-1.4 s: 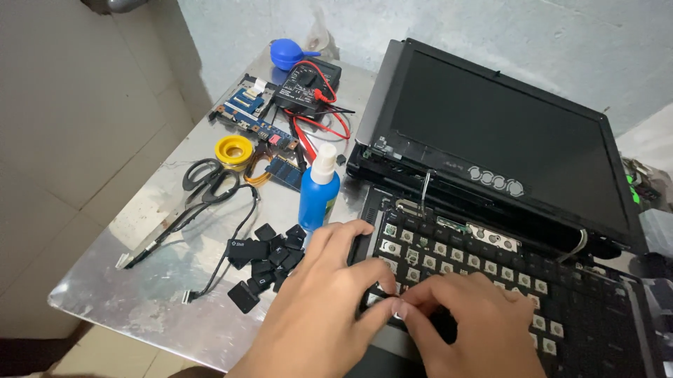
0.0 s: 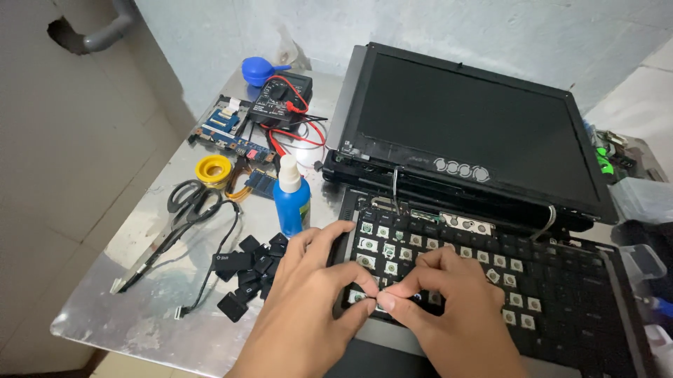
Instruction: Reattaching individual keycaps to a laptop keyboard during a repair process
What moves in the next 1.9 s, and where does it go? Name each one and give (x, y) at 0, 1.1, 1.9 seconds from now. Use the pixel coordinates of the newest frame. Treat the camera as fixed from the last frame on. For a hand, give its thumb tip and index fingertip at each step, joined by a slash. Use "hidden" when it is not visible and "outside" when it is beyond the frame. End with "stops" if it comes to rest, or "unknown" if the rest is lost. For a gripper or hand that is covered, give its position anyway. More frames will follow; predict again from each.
right hand: (384, 295)/(391, 307) (395, 305)/(395, 313) (393, 310)/(395, 304)

